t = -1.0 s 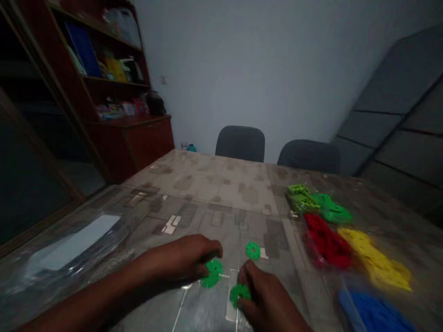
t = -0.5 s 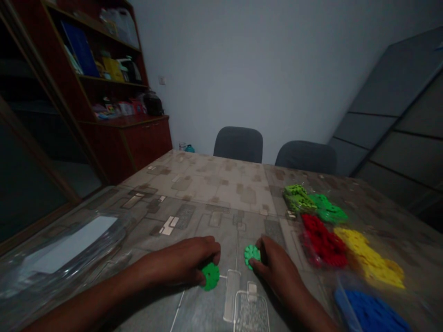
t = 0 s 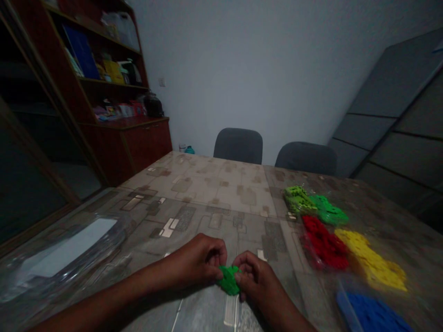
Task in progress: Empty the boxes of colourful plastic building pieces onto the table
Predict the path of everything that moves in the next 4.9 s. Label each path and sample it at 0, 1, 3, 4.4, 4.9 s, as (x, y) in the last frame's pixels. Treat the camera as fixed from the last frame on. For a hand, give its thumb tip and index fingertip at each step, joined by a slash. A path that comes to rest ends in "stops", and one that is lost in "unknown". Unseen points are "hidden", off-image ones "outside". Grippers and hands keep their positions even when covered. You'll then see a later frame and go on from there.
green snowflake disc: (228, 279) (356, 199) hidden hidden hidden
green snowflake disc: (230, 281) (356, 199) hidden hidden hidden
green snowflake disc: (230, 280) (357, 199) hidden hidden hidden
clear box of blue pieces: (372, 309) (372, 309) (269, 290) hidden hidden
clear lid with red and white label: (68, 250) (68, 250) (68, 250) (26, 268) (57, 199)
left hand: (217, 278)/(220, 273) (228, 255)/(224, 261) (247, 277)/(244, 257) (115, 220)/(133, 209) (74, 197)/(99, 183)
right hand: (232, 273)/(235, 273) (354, 201)/(353, 199) unknown

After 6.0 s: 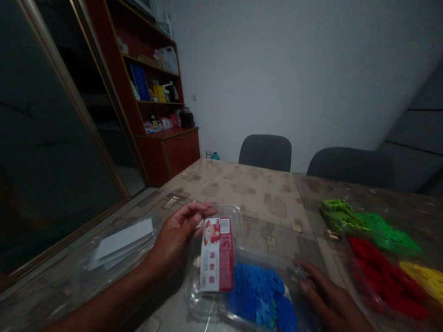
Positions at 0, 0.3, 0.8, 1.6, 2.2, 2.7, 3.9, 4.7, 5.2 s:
clear box of blue pieces: (262, 292) (262, 292) (262, 294) (267, 293) (272, 272) (272, 272) (272, 272) (267, 257) (267, 259)
clear lid with red and white label: (216, 257) (196, 256) (188, 259) (190, 279) (193, 292) (194, 259) (191, 223) (192, 219) (200, 215)
left hand: (206, 214)/(206, 212) (198, 210)/(199, 206) (201, 211)/(204, 206) (218, 230)/(220, 229) (228, 247)/(230, 249) (194, 220)/(206, 212) (150, 244)/(160, 213) (192, 243)/(195, 241) (195, 226)/(196, 226)
right hand: (302, 281)/(289, 266) (301, 278)/(289, 263) (302, 273)/(290, 259) (302, 261)/(289, 255) (296, 249)/(288, 250) (298, 251)/(290, 250) (294, 253)/(286, 246) (294, 242)/(289, 239) (293, 248)/(288, 241)

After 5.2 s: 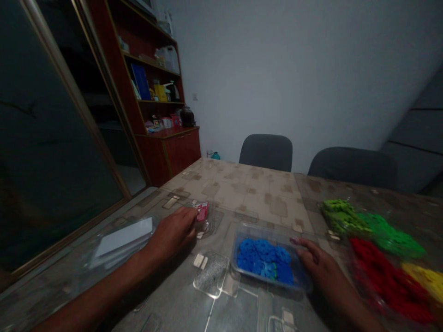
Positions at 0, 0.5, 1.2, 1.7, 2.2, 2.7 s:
clear box of blue pieces: (268, 259) (277, 260) (277, 263) (277, 263) (277, 269) (277, 269)
clear lid with red and white label: (201, 215) (210, 210) (218, 219) (222, 224) (224, 230) (231, 224)
left hand: (195, 226)/(197, 226) (195, 208)/(189, 206) (196, 226)/(198, 232) (196, 234)/(201, 240) (198, 232)/(203, 237) (207, 232)/(210, 229)
right hand: (295, 248)/(289, 241) (305, 247)/(295, 242) (302, 255)/(294, 250) stops

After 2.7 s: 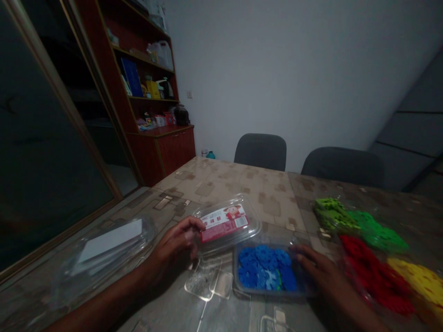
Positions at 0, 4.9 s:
clear box of blue pieces: (270, 268) (259, 269)
clear lid with red and white label: (224, 224) (192, 213)
left hand: (198, 234)/(202, 231) (234, 241)/(234, 228)

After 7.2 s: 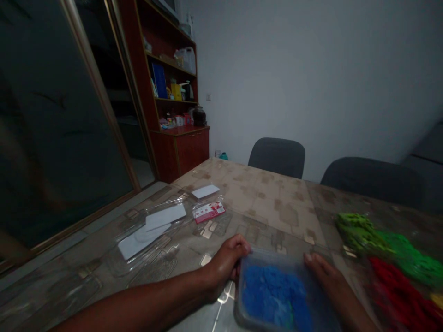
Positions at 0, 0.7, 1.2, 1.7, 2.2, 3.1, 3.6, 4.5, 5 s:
clear box of blue pieces: (280, 295) (281, 300) (281, 304) (284, 306) (281, 302) (279, 300) (304, 298) hidden hidden
frosted plastic lid: (282, 290) (281, 295) (282, 299) (286, 301) (282, 298) (280, 296) (306, 296) hidden hidden
left hand: (254, 246)/(245, 253) (259, 244)/(247, 256) (256, 247)/(259, 244) outside/(281, 281) (254, 262)/(259, 248) (247, 256)/(254, 250) (251, 253)/(256, 247) (257, 267)/(264, 262) (258, 272)/(266, 270)
right hand: (300, 255)/(307, 269) (299, 253)/(313, 275) (304, 253)/(310, 277) (318, 301)/(312, 275) (322, 278)/(306, 275) unknown

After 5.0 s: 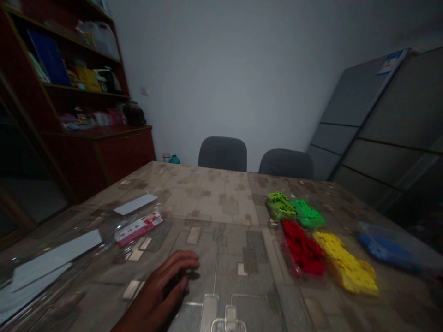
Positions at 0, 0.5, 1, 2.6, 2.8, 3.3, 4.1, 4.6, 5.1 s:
clear lid with red cartoon label: (136, 205) (136, 205) (136, 205) (136, 205) (135, 205) (136, 202) (145, 207) (171, 232) (185, 250)
clear box of red pieces: (302, 248) (302, 248) (301, 249) hidden hidden hidden (190, 302) stops
left hand: (190, 276)/(201, 269) (190, 283)/(202, 278) (190, 290)/(202, 286) (128, 238)/(140, 212) (124, 230)/(134, 209) (120, 219)/(130, 212) (113, 194)/(117, 187) (142, 213)/(145, 207) (156, 225)/(161, 218)

